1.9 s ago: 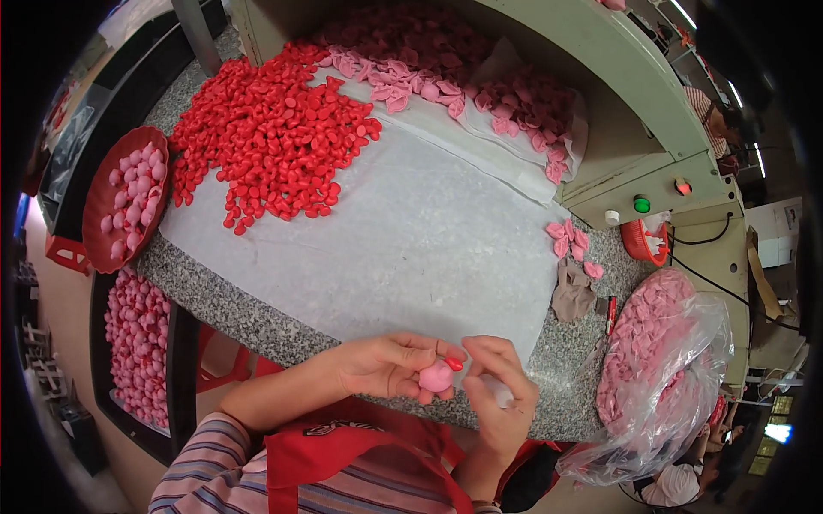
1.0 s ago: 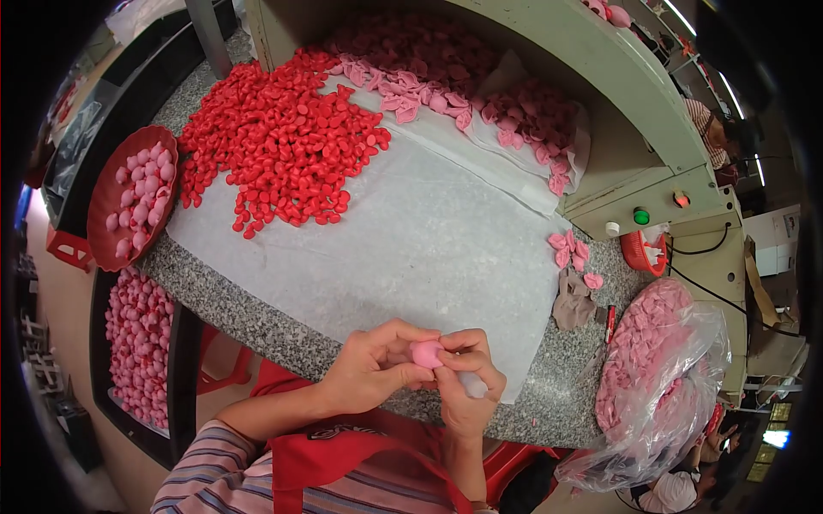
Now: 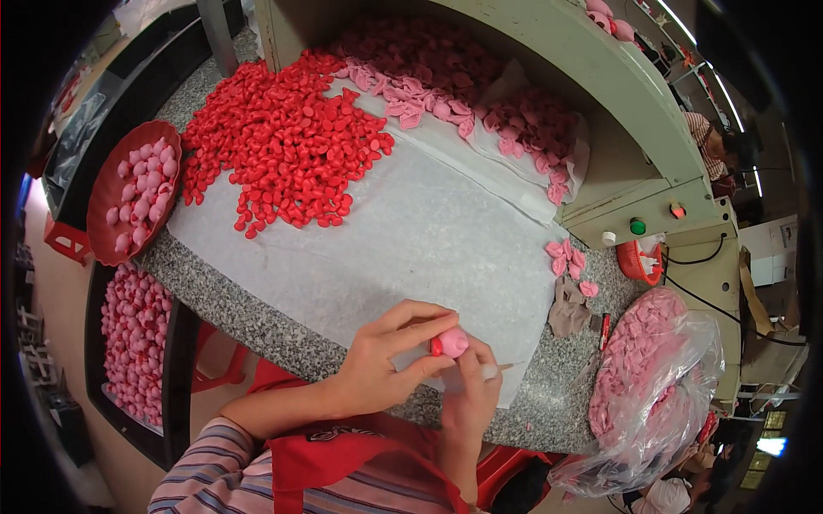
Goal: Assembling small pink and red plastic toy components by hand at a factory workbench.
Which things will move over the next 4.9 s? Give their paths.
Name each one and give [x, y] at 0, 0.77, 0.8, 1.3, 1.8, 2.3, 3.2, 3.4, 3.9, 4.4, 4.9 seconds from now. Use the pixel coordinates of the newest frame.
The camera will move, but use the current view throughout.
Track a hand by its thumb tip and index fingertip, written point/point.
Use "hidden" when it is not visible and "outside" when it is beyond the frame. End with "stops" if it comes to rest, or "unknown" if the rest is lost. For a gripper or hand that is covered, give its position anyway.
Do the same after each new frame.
pink round toy with red base: [450, 343] [439, 362] [439, 362] [442, 353] [436, 357] [445, 346] [399, 322] [267, 236] hidden hidden hidden
small translucent glue bottle: [486, 373] [486, 383] [486, 383] [489, 371] [478, 369] [487, 366] [449, 346] [413, 317] [542, 324] [576, 365] [576, 365]
pink plastic shell piece: hidden hidden hidden hidden hidden hidden hidden hidden hidden [424, 93] [334, 173]
left hand: [448, 368]/[458, 318] [436, 364]/[450, 346] [435, 364]/[449, 347] [430, 356]/[442, 337] [429, 359]/[443, 337] [435, 358]/[443, 322] [388, 329]/[396, 308] [254, 234]/[259, 220] [348, 135]/[353, 118] [422, 104]/[427, 85] [307, 162]/[337, 150]
right hand: [471, 350]/[461, 331] [450, 366]/[455, 346] [450, 366]/[455, 346] [453, 358]/[455, 330] [445, 365]/[443, 338] [449, 359]/[458, 330] [405, 341]/[412, 316] [372, 306]/[380, 277] [529, 303]/[535, 298] [602, 371]/[630, 368] [369, 194]/[365, 180]

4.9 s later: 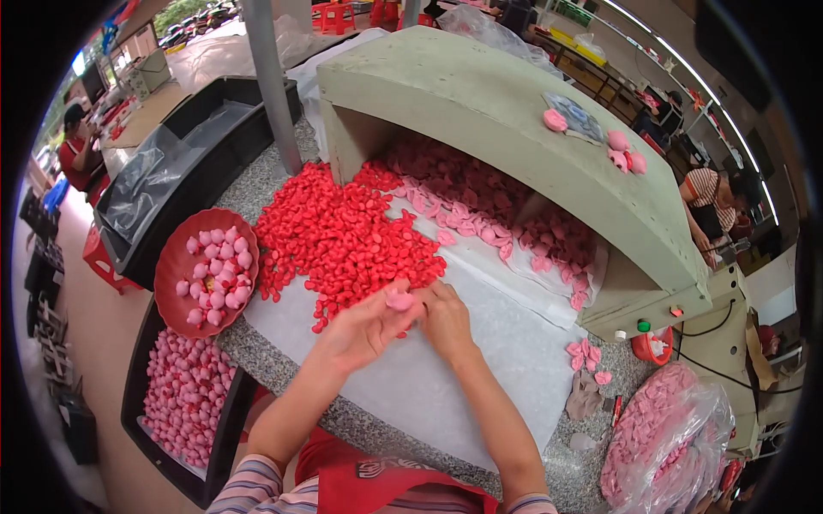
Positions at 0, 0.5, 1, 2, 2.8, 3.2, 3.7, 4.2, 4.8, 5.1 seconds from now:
pink plastic shell piece: [400, 301] [460, 356] [479, 381] [478, 388] [478, 388] [479, 389] [478, 399] [473, 385] stops
red plastic toy base: hidden [496, 359] [506, 375] [493, 390] [491, 394] [493, 395] [493, 408] [485, 391] [479, 396] [474, 376]
left hand: [380, 293]/[400, 279] [461, 370]/[466, 339] [471, 395]/[481, 368] [472, 399]/[481, 377] [474, 389]/[478, 376] [478, 398]/[482, 386] [480, 407]/[482, 396] [472, 390]/[473, 378] [467, 389]/[467, 380] [465, 379]/[466, 372]
right hand: [421, 305]/[418, 294] [489, 368]/[495, 350] [500, 385]/[505, 360] [485, 408]/[491, 381] [475, 395]/[492, 387] [478, 397]/[492, 386] [473, 403]/[487, 396] [466, 398]/[487, 386] [463, 395]/[475, 391] [472, 333]/[483, 304]

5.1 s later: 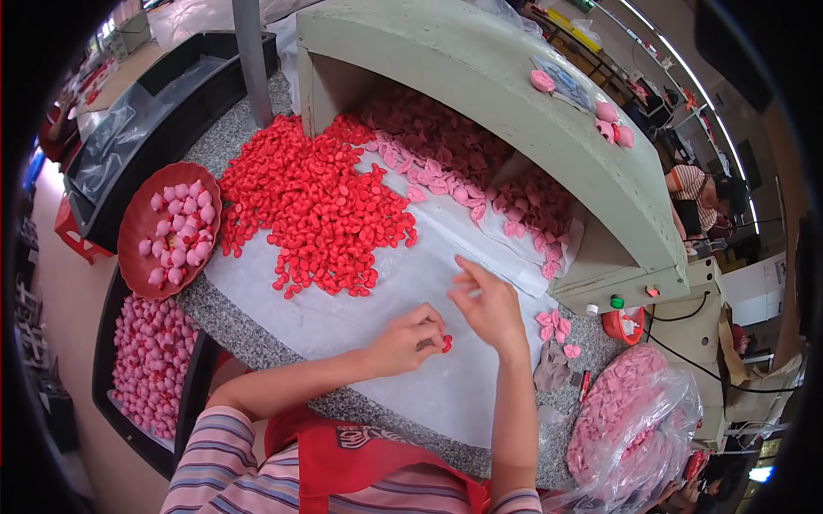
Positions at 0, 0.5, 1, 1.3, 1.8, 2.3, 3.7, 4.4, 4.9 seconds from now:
pink plastic shell piece: hidden hidden [444, 169] [459, 307] [468, 341] [459, 348] [449, 314] stops
red plastic toy base: hidden hidden hidden [491, 334] [483, 349] [467, 356] [457, 315] [453, 322] [453, 322]
red plastic toy base: hidden hidden hidden hidden hidden hidden hidden [461, 266] [474, 296]
left hand: [437, 346]/[439, 339] [423, 177]/[425, 172] [446, 163]/[443, 165] [449, 294]/[464, 292] [459, 343]/[468, 328] [452, 342]/[456, 337] [446, 317]/[446, 309] [432, 175]/[431, 174] [434, 274]/[448, 259]
right hand: [447, 298]/[460, 268] [447, 269]/[449, 265] [483, 310]/[484, 302] [496, 333]/[496, 319] [470, 359]/[485, 335] [453, 367]/[471, 344] [465, 308]/[469, 292] [456, 271]/[456, 265] [477, 303]/[481, 284]

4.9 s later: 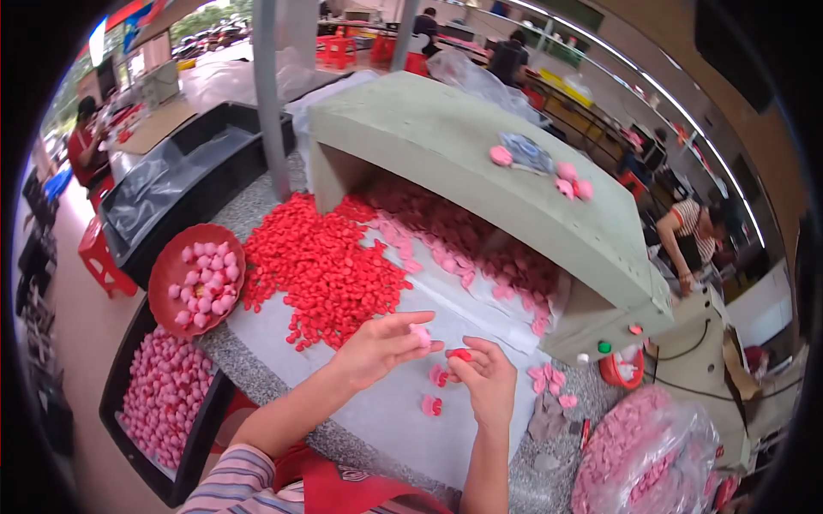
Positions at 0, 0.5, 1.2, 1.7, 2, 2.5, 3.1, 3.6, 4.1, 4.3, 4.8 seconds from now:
pink plastic shell piece: [420, 335] [432, 371] [439, 388] [438, 394] [432, 396] [435, 423] [430, 419] [431, 426] [429, 432] stops
red plastic toy base: [458, 355] [446, 379] [450, 396] [451, 401] [445, 405] [446, 433] [443, 427] [440, 425] [432, 454] [432, 446] [438, 450]
left hand: [419, 334]/[433, 323] [428, 379]/[436, 358] [437, 396]/[446, 377] [434, 400]/[442, 385] [430, 405]/[434, 389] [430, 430]/[444, 409] [425, 423]/[435, 410] [427, 413]/[436, 410] [421, 439]/[429, 424] [422, 439]/[430, 425] [428, 442]/[430, 434]
right hand: [459, 360]/[464, 344] [439, 390]/[446, 370] [431, 408]/[443, 387] [432, 407]/[451, 388] [435, 406]/[446, 396] [440, 423]/[455, 413] [435, 441]/[448, 425] [430, 439]/[442, 430] [435, 453]/[450, 446] [430, 453]/[447, 441] [418, 454]/[438, 452]

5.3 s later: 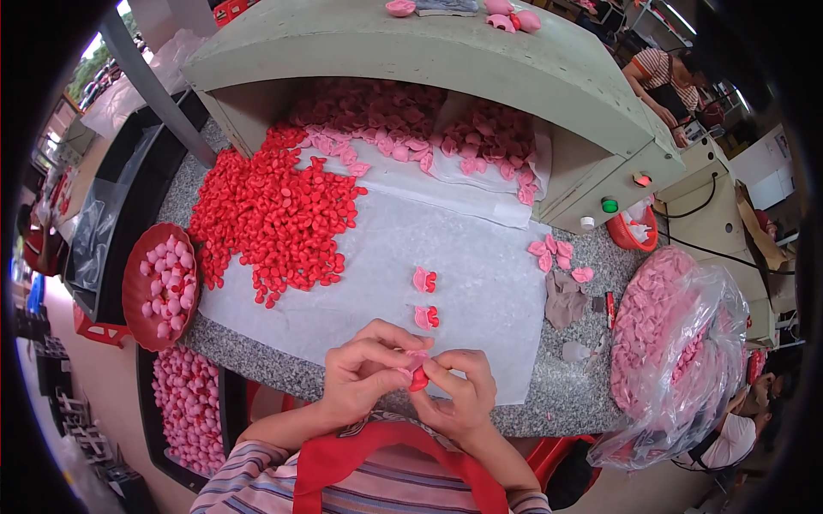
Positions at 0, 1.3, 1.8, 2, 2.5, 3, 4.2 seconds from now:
red plastic toy base: [419, 379] [431, 371] [423, 375] [428, 387] [433, 374] [424, 361] [459, 342]
left hand: [407, 375]/[407, 363] [414, 364]/[409, 355] [413, 371]/[416, 357] [407, 385]/[415, 370] [413, 387]/[416, 356] [408, 360]/[416, 338] [424, 376]/[439, 335]
right hand: [415, 371]/[427, 365] [413, 385]/[431, 370] [416, 373]/[431, 362] [423, 376]/[431, 364] [427, 386]/[440, 344] [427, 373]/[426, 335] [478, 339]/[457, 330]

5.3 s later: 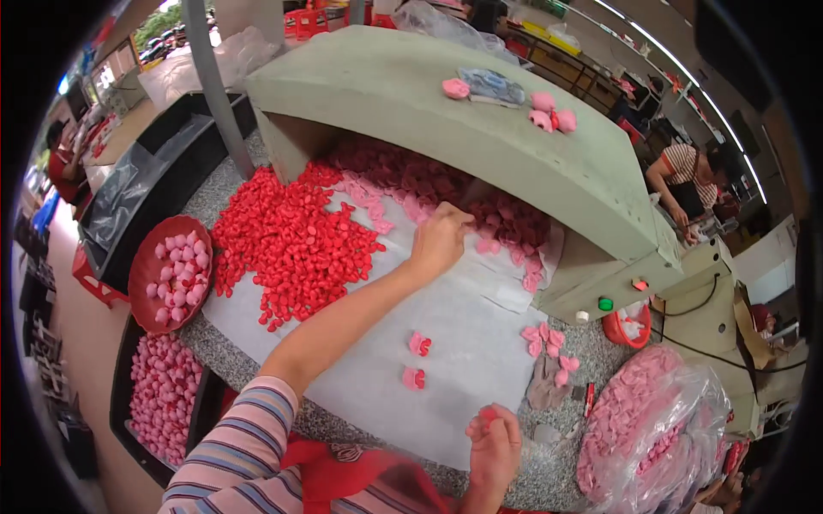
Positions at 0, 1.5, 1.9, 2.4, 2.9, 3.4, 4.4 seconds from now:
red plastic toy base: [489, 414] [419, 407] [468, 412] [446, 402] [419, 388] [412, 397] [425, 396]
pink plastic shell piece: hidden hidden hidden [467, 212] [391, 380] [399, 393] [413, 390]
right hand: [501, 421]/[503, 404] [400, 407]/[395, 387] [471, 415]/[473, 402] [467, 395]/[469, 373] [413, 400]/[420, 378] [409, 407]/[419, 389] [409, 404]/[430, 390]

